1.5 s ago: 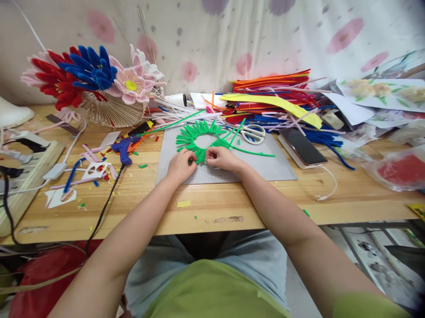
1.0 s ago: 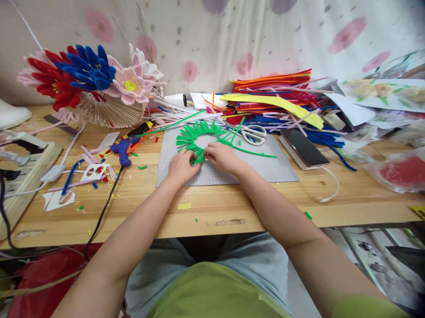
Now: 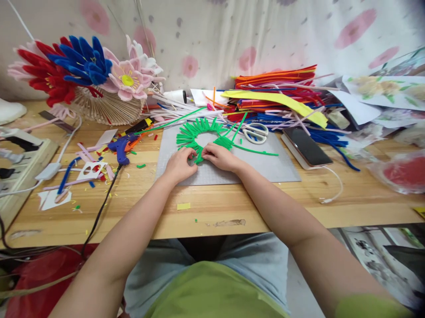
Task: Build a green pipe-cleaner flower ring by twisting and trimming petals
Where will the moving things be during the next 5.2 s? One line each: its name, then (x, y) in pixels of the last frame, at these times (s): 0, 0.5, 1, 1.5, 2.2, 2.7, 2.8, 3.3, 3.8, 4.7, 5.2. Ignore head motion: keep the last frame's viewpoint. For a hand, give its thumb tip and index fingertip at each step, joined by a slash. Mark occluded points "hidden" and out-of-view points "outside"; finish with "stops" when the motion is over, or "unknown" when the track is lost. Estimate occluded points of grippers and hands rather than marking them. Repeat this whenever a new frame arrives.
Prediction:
left hand: (194, 164)/(197, 157) (197, 161)/(195, 159) (197, 161)/(193, 161) (192, 154)/(195, 157) (199, 157)/(197, 158) (202, 159)/(197, 157) (207, 159)/(200, 159) (198, 159)/(195, 158) (197, 159)/(195, 157) (193, 161)/(191, 163) (179, 154)/(181, 145)
right hand: (203, 156)/(202, 158) (206, 152)/(204, 155) (202, 154)/(202, 157) (204, 150)/(203, 152) (207, 145)/(208, 146) (208, 149)/(208, 151) (208, 148)/(208, 149) (209, 152)/(207, 154) (204, 154)/(202, 157) (200, 158)/(200, 159) (204, 159)/(196, 149)

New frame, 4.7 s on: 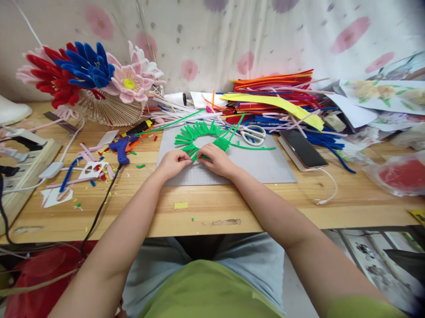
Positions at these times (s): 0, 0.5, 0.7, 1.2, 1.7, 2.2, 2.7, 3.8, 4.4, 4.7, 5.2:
left hand: (191, 162)/(190, 163) (178, 155)/(180, 146) (201, 157)/(202, 150) (204, 161)/(203, 156) (203, 162)/(200, 158) (201, 161)/(197, 159) (200, 160)/(198, 160) (200, 161)/(197, 162) (191, 164)/(192, 158) (188, 161)/(190, 156) (188, 160)/(188, 146)
right hand: (198, 158)/(198, 160) (203, 160)/(195, 150) (206, 156)/(200, 150) (207, 161)/(209, 151) (207, 160)/(206, 153) (207, 158)/(205, 156) (204, 159)/(204, 154) (202, 161)/(200, 155) (199, 163)/(198, 155) (196, 160)/(195, 161) (191, 163)/(186, 153)

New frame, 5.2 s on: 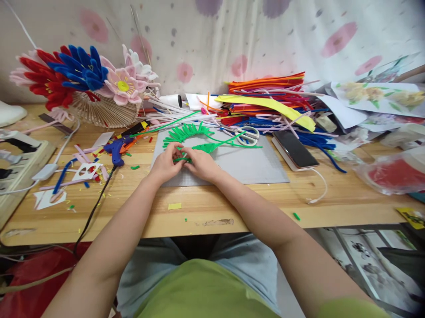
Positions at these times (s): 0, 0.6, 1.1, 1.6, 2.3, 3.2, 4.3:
left hand: (182, 161)/(182, 147) (190, 161)/(187, 160) (189, 158)/(190, 162) (194, 164)/(191, 165) (191, 164)/(190, 165) (192, 164)/(192, 163) (175, 174)/(170, 175)
right hand: (185, 164)/(180, 154) (191, 148)/(193, 153) (189, 152)/(191, 157) (193, 146)/(196, 152) (194, 155)/(200, 159) (196, 155)/(198, 158) (191, 165)/(192, 162)

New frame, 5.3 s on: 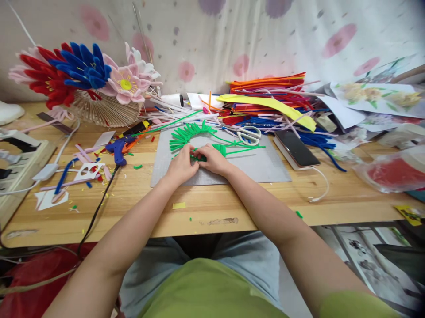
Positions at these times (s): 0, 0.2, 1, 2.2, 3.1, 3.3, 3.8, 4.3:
left hand: (196, 163)/(196, 150) (197, 166)/(196, 156) (200, 164)/(194, 162) (193, 159)/(193, 160) (188, 161)/(189, 163) (189, 163)/(191, 164) (182, 157)/(185, 156) (184, 159)/(184, 160)
right hand: (197, 163)/(194, 159) (199, 165)/(195, 159) (203, 164)/(198, 160) (197, 157)/(195, 151) (194, 160)/(194, 160) (195, 160)/(196, 160) (190, 161)/(190, 161) (195, 148)/(197, 152)

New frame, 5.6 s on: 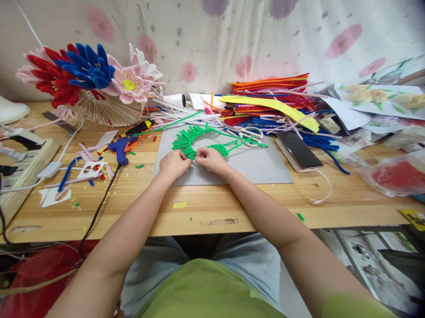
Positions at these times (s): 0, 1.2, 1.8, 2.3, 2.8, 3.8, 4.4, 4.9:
green pipe-cleaner flower ring: (200, 142) (201, 143) (195, 143) (196, 141) (196, 143) (195, 141) (187, 137) (193, 134)
left hand: (188, 160)/(185, 162) (181, 162)/(181, 152) (165, 159)/(171, 149) (196, 164)/(193, 157) (199, 163)/(194, 161) (200, 151)/(194, 152) (203, 140)/(198, 145) (205, 142)/(203, 147)
right hand: (197, 160)/(199, 161) (184, 165)/(189, 160) (189, 162)/(191, 159) (196, 160)/(195, 158) (197, 161)/(195, 159) (203, 151)/(204, 156) (207, 146)/(206, 146) (209, 149)/(206, 151)

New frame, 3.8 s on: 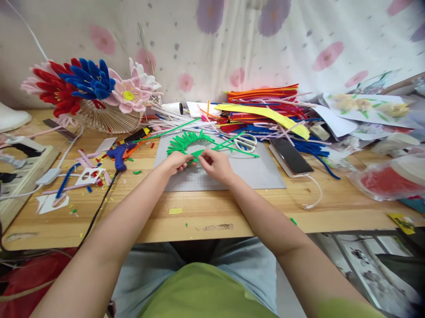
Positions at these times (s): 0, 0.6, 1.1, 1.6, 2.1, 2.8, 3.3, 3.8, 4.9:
green pipe-cleaner flower ring: (191, 148) (183, 145) (189, 141) (193, 138) (190, 139) (189, 141) (188, 145) (186, 146) (181, 144)
left hand: (196, 158)/(190, 159) (199, 147)/(194, 152) (201, 149)/(199, 153) (203, 151)/(200, 151) (203, 149)/(199, 152) (203, 153)/(202, 155) (202, 164)/(201, 161) (196, 167)/(196, 167) (192, 161)/(195, 156)
right hand: (199, 158)/(199, 162) (203, 153)/(202, 152) (205, 155)/(202, 157) (207, 156)/(204, 159) (206, 154)/(208, 154) (204, 154)/(201, 153) (206, 161)/(202, 160) (201, 166)/(199, 162) (282, 154)/(286, 148)

